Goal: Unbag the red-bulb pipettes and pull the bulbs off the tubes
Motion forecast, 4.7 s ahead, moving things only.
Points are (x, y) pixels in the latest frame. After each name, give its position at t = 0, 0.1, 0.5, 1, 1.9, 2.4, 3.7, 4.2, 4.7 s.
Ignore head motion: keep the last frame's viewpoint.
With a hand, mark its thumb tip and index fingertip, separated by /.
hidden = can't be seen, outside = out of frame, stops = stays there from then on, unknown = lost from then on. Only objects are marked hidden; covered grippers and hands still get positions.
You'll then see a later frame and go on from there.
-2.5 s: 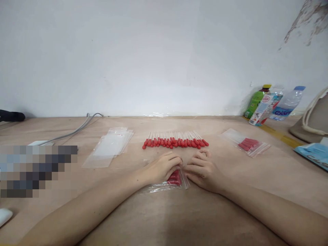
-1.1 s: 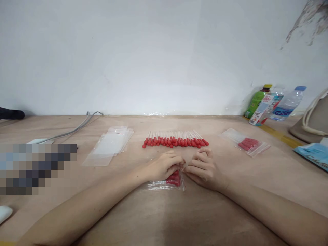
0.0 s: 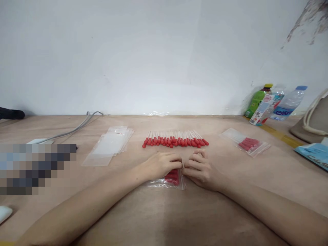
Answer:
clear zip bag: (165, 180) (165, 180) (166, 180) (164, 181) (161, 176) (170, 167) stops
bunch of red-bulb pipettes: hidden hidden hidden hidden hidden (170, 162) (199, 139) (195, 135) (201, 136)
left hand: (178, 167)/(180, 170) (178, 167)/(179, 171) (176, 166)/(179, 171) (181, 173)/(180, 177) (176, 163)/(177, 165) (163, 179)/(167, 156) (164, 171)/(169, 157) stops
right hand: (186, 170)/(184, 174) (187, 170)/(182, 173) (189, 175)/(183, 176) (188, 177)/(184, 178) (186, 172)/(185, 173) (181, 169)/(178, 163) (209, 132)/(207, 129) (197, 135)/(197, 134) (205, 135)/(201, 133)

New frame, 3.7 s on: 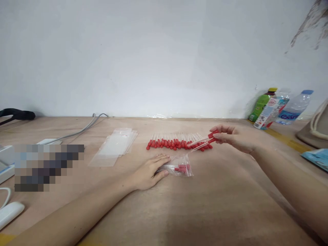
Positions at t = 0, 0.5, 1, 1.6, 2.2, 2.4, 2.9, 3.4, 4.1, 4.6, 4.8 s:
bunch of red-bulb pipettes: (176, 169) (176, 169) (176, 169) (176, 169) (176, 169) (176, 169) (178, 170) (187, 158) (202, 124) (160, 138) (159, 139)
right hand: (213, 135)/(211, 132) (201, 138)/(201, 136) (209, 138)/(205, 136) (202, 144)/(202, 140) (196, 143)/(200, 144) (195, 152)/(196, 153) (183, 176)/(185, 171) (192, 158)/(192, 153) (207, 122)/(204, 118) (160, 138)/(154, 136) (155, 145)/(155, 140)

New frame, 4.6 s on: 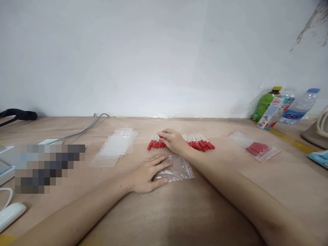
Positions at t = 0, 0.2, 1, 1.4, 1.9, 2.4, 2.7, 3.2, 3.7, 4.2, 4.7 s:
clear zip bag: (174, 170) (175, 170) (174, 170) (169, 174) (133, 139) (124, 142) (115, 147) stops
clear zip bag: (255, 147) (255, 147) (255, 147) (255, 147) (255, 147) (255, 147) (255, 147) (246, 142) (253, 138) (170, 180) (178, 179)
left hand: (166, 182)/(173, 163) (167, 182)/(173, 163) (167, 183)/(173, 163) (163, 163)/(160, 160) (124, 134)/(120, 128) (127, 143)/(126, 141) (161, 139)/(156, 141) (167, 140)/(163, 140) (159, 153)/(159, 146) (160, 162)/(164, 156) (177, 189)/(187, 171)
right hand: (161, 138)/(156, 136) (156, 145)/(156, 141) (190, 177)/(182, 169) (190, 185)/(182, 175) (191, 174)/(185, 168) (190, 174)/(186, 169) (202, 158)/(200, 156) (244, 146)/(250, 143) (251, 141)/(255, 143) (179, 186)/(174, 171) (192, 165)/(196, 173)

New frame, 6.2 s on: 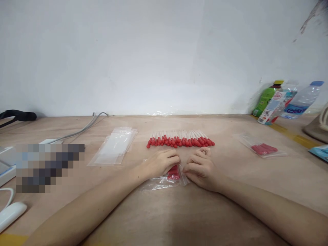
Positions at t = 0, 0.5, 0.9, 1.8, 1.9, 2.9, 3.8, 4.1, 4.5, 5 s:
clear zip bag: (165, 178) (164, 178) (165, 179) (164, 178) (164, 175) (170, 165) stops
bunch of red-bulb pipettes: hidden hidden hidden hidden hidden (172, 161) (212, 120) (202, 134) (203, 137) hidden
left hand: (178, 162)/(178, 165) (178, 165)/(183, 165) (177, 167)/(179, 169) (177, 165)/(178, 167) (173, 161)/(177, 163) (169, 173)/(172, 156) stops
right hand: (186, 169)/(187, 173) (184, 170)/(184, 172) (185, 171)/(184, 174) (187, 169)/(184, 174) (187, 171)/(184, 175) (176, 163)/(175, 158) (215, 123)/(215, 119) (205, 136)/(201, 133) (200, 140)/(198, 137) (193, 155)/(195, 157)

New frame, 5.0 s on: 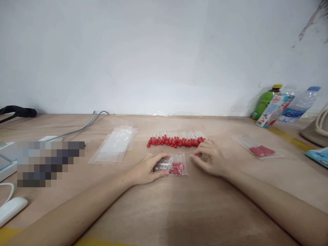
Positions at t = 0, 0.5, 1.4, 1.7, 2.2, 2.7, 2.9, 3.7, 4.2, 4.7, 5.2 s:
clear zip bag: (171, 165) (170, 167) (171, 162) (170, 162) (170, 163) (171, 163) (170, 163) (166, 169) (157, 152) (119, 141) (113, 144)
clear zip bag: (259, 148) (259, 148) (259, 148) (259, 148) (259, 148) (259, 148) (259, 148) (259, 148) (260, 147) (201, 147) (176, 178)
bunch of red-bulb pipettes: (173, 168) (172, 168) (204, 127) (195, 135) (199, 131) hidden hidden hidden hidden hidden hidden
left hand: (168, 173)/(171, 157) (169, 170)/(172, 157) (167, 170)/(170, 155) (167, 170)/(170, 155) (167, 170)/(170, 156) (167, 171)/(170, 155) (167, 173)/(170, 155) (161, 158)/(159, 154) (149, 142)/(149, 139) (114, 139)/(112, 138) (178, 185)/(181, 166)
right hand: (193, 155)/(194, 157) (177, 175)/(173, 167) (207, 128)/(206, 127) (196, 138)/(192, 137) (202, 133)/(197, 130) (189, 148)/(189, 147) (188, 163)/(189, 163) (206, 152)/(204, 147) (241, 142)/(241, 147) (210, 138)/(216, 123) (187, 164)/(191, 148)

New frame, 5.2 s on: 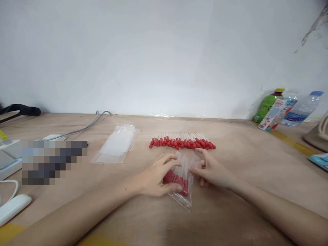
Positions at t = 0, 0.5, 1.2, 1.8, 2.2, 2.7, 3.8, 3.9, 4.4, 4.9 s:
clear zip bag: (180, 179) (181, 167) (184, 172) (185, 182) (186, 185) (179, 174) (184, 165) (184, 165) (182, 164) (182, 163)
bunch of red-bulb pipettes: hidden hidden hidden hidden hidden hidden (180, 164) (178, 166) (171, 157) (154, 124)
left hand: (180, 186)/(183, 168) (166, 158)/(163, 151) (174, 168)/(171, 159) (175, 166)/(172, 167) (171, 162)/(168, 168) (164, 160)/(166, 158) (175, 173)/(174, 167) (174, 172)/(175, 168) (168, 158)/(171, 153) (151, 125)/(155, 120)
right hand: (190, 166)/(193, 150) (186, 178)/(179, 167) (180, 160)/(174, 162) (175, 162)/(172, 166) (175, 162)/(171, 164) (177, 169)/(175, 162) (194, 167)/(191, 164) stops

